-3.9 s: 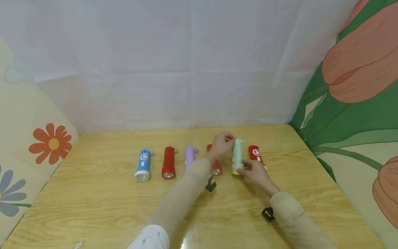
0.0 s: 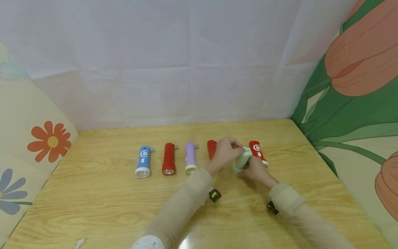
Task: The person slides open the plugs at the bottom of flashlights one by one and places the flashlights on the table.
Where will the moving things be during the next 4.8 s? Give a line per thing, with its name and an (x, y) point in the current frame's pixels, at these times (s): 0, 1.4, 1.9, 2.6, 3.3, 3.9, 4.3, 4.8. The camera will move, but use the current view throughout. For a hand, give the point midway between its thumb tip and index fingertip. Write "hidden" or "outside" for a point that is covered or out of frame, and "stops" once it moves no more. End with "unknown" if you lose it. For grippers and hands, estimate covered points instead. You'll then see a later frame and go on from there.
left hand: (246, 151) (248, 150) (249, 150) (248, 151) (247, 153) (246, 149) (243, 144) (241, 140)

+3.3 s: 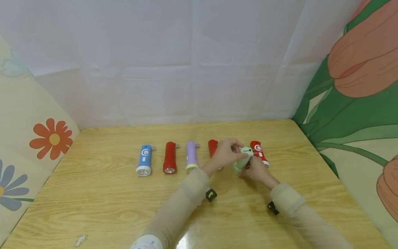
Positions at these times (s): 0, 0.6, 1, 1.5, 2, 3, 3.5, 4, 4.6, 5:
mint green flashlight: (243, 160) (242, 159) (240, 158) (240, 156) (240, 156) (238, 153) (236, 154) stops
left hand: (249, 153) (247, 149) (245, 144) (242, 140) (241, 139) (237, 139) (234, 141) stops
right hand: (243, 168) (243, 169) (242, 169) (242, 167) (243, 168) (244, 162) (243, 160) (242, 160) (243, 158) (247, 158)

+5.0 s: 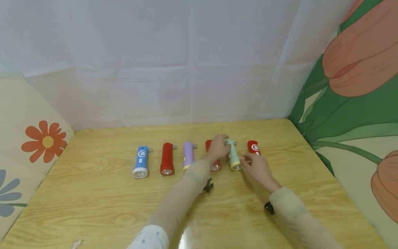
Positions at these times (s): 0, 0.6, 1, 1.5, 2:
left hand: (231, 142) (236, 141) (241, 141) (251, 139) (253, 138)
right hand: (245, 158) (260, 164) (265, 165) (268, 162) (267, 163)

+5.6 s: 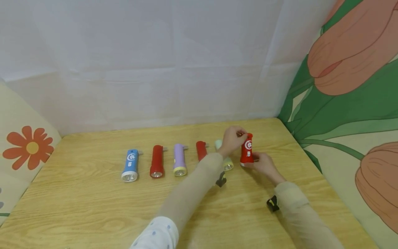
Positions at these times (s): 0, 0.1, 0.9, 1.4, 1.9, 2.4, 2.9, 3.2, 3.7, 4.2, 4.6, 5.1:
left hand: (250, 135) (251, 136) (250, 136) (252, 139) (254, 142) stops

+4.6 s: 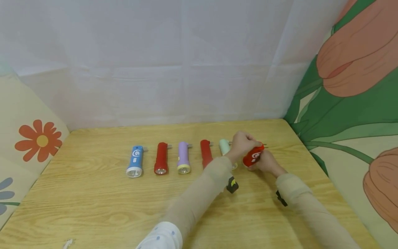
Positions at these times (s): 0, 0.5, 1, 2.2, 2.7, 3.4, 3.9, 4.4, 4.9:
left hand: (262, 146) (261, 144) (260, 145) (258, 140) (257, 140) (255, 139) (254, 141) (250, 140) (248, 141)

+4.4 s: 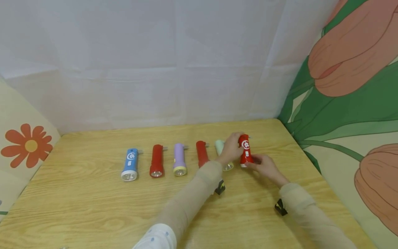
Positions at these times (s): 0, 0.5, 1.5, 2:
left hand: (246, 140) (243, 141) (243, 148) (243, 150)

